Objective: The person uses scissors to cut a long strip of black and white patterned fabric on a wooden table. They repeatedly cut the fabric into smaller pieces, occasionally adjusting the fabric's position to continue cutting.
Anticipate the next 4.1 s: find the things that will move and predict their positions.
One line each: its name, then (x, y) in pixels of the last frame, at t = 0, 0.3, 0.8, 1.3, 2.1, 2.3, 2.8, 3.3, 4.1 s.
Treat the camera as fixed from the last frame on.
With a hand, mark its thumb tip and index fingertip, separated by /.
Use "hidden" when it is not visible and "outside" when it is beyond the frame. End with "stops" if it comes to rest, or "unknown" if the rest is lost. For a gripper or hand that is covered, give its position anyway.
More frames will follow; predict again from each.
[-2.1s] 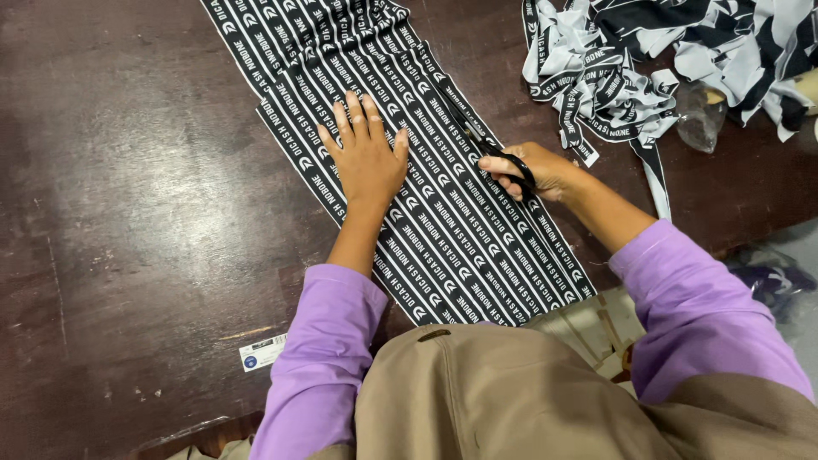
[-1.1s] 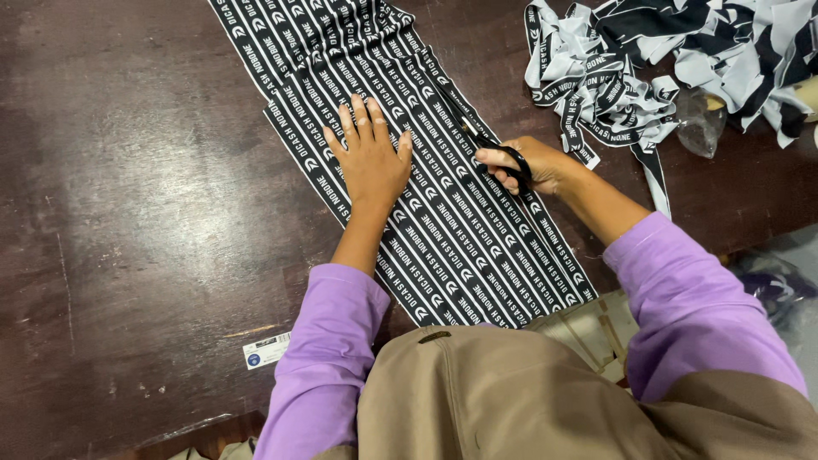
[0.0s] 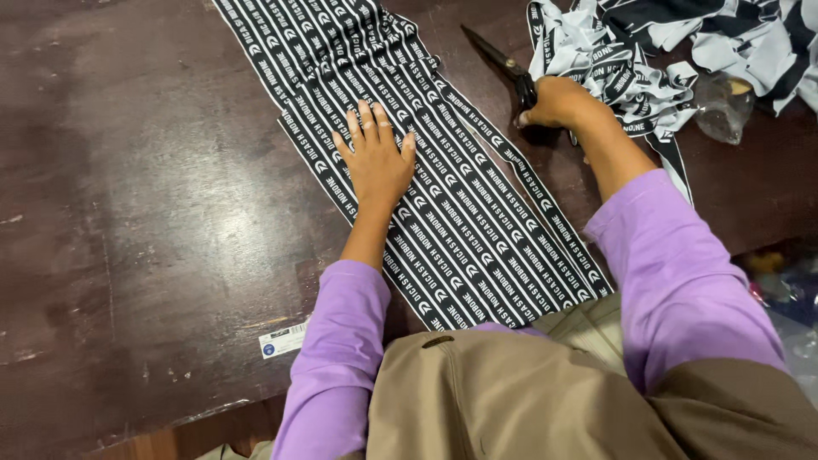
black tailor scissors: (514, 74) (515, 82) (520, 93) stops
long black and white printed fabric: (419, 176) (416, 169) (415, 180) (399, 155) (404, 171) (403, 174) (407, 179) (409, 193) (422, 204)
left hand: (409, 133)/(376, 105) (409, 135)/(375, 105) (410, 145)/(375, 115) (432, 186)/(401, 151) (367, 166)/(325, 138) (367, 203)/(328, 172) stops
right hand: (519, 126)/(536, 113) (521, 118)/(537, 108) (475, 228)/(502, 181) (501, 276)/(520, 223) (514, 296)/(532, 241) (522, 307)/(545, 247) (556, 248)/(582, 228) stops

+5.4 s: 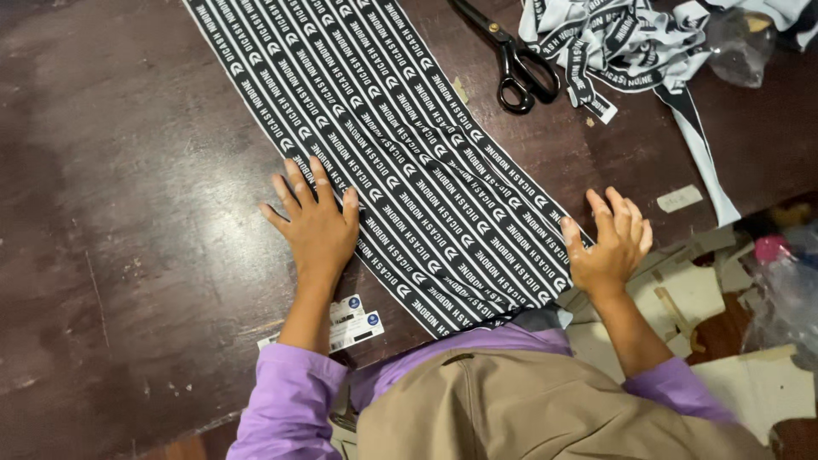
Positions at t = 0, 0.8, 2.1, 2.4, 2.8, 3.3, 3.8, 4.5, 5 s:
black tailor scissors: (510, 54) (510, 54) (510, 54) (510, 54) (510, 54) (510, 54) (510, 54) (518, 72) (565, 114)
long black and white printed fabric: (390, 160) (382, 147) (394, 157) (391, 160) (392, 153) (404, 146) (425, 137) (423, 157) (416, 154)
left hand: (353, 193)/(314, 160) (351, 185)/(321, 152) (358, 190)/(323, 157) (356, 189)/(323, 157) (357, 193)/(323, 159) (375, 141)/(343, 107) (427, 150)/(391, 101) (475, 187)/(447, 140) (491, 177)/(463, 134)
right hand: (563, 220)/(589, 195) (566, 217)/(590, 191) (560, 217)/(595, 190) (561, 217)/(594, 190) (563, 217)/(595, 191) (500, 276)/(544, 217) (547, 268)/(591, 200) (517, 91)/(539, 76) (552, 141)/(548, 144)

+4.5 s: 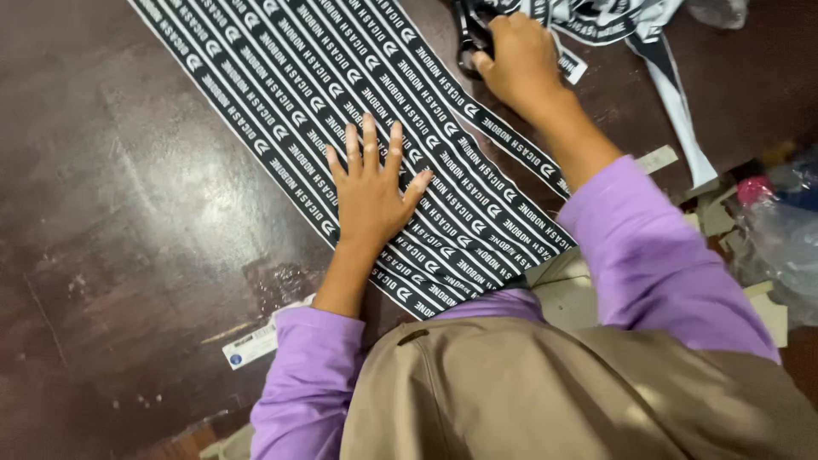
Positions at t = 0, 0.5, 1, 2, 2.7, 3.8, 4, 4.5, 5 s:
black tailor scissors: (470, 33) (519, 84) (531, 182) (469, 27) (469, 27) (527, 119) (530, 159) (528, 188) (511, 185)
long black and white printed fabric: (371, 143) (363, 139) (355, 147) (345, 98) (349, 123) (354, 152) stops
bunch of cut printed fabric strips: (598, 19) (598, 19) (598, 19) hidden (732, 38) stops
left hand: (429, 172)/(395, 122) (446, 159)/(413, 113) (449, 172)/(410, 121) (452, 168)/(412, 118) (450, 167)/(412, 119) (448, 169)/(407, 119) stops
right hand: (473, 54)/(497, 34) (512, 112)/(508, 114) (537, 214)/(545, 230) unknown

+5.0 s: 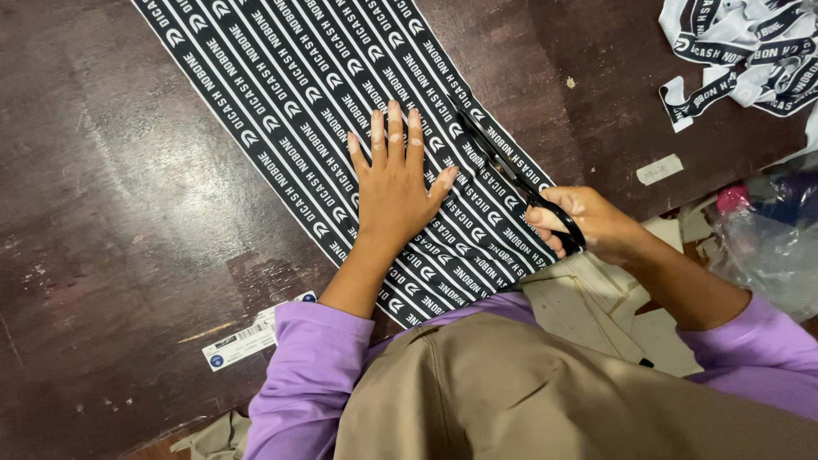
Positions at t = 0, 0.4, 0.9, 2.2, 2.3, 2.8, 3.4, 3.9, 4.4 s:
black tailor scissors: (527, 189) (522, 187) (513, 182) (497, 167) (495, 166) (490, 159) (486, 156) (481, 148) (477, 143)
right hand: (525, 212)/(539, 232) (519, 212)/(537, 229) (514, 203)/(531, 221) (498, 186)/(514, 202) (496, 187)/(514, 202) (492, 181)/(509, 196) (489, 175)/(506, 190) (483, 169)/(500, 183) (478, 161)/(495, 177)

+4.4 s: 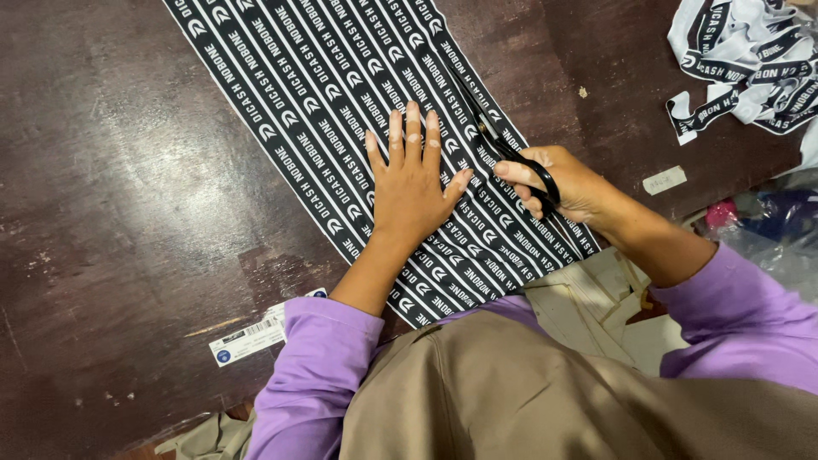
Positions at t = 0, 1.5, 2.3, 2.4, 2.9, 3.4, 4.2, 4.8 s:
black tailor scissors: (500, 146) (491, 123) (494, 116) (495, 114) (491, 105) (487, 99) (484, 98) (481, 86)
long black and white printed fabric: (382, 149) (377, 132) (379, 114) (378, 114) (381, 113) (378, 103) (374, 97) (373, 94)
left hand: (470, 169)/(433, 113) (402, 73)/(353, 29) stops
right hand: (494, 164)/(509, 180) (484, 143)/(507, 156) (475, 130)/(491, 150) (476, 123)/(490, 147) (472, 117)/(488, 140) (469, 110)/(486, 134) (468, 108)/(486, 127) (463, 97)/(481, 119)

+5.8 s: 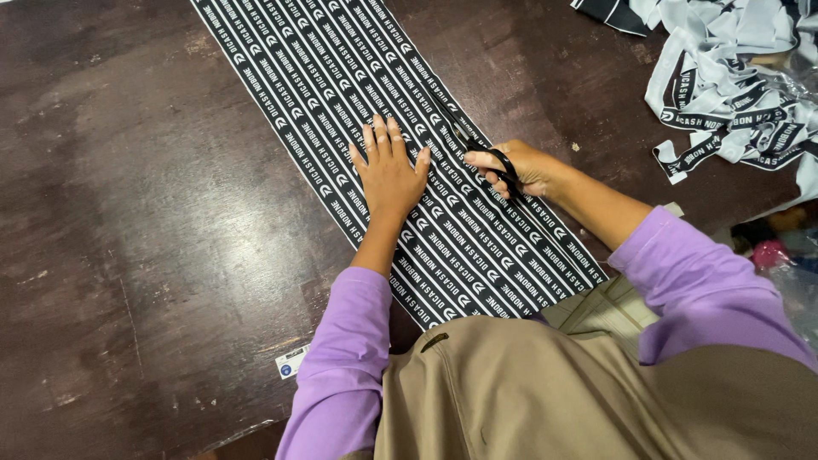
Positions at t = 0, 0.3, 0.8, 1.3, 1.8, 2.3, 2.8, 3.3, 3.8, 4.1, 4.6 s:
black tailor scissors: (477, 146) (473, 141) (470, 137) (467, 131) (465, 129) (463, 126) (460, 121) (458, 120) (467, 129) (501, 118) (491, 77)
right hand: (464, 155)/(482, 170) (461, 151)/(479, 167) (457, 146)/(475, 161) (454, 141)/(472, 159) (452, 137)/(470, 156) (451, 132)/(468, 152) (445, 129)/(463, 148) (443, 124)/(462, 144) (454, 140)/(474, 153) (489, 148)/(513, 154) (497, 124)/(519, 95)

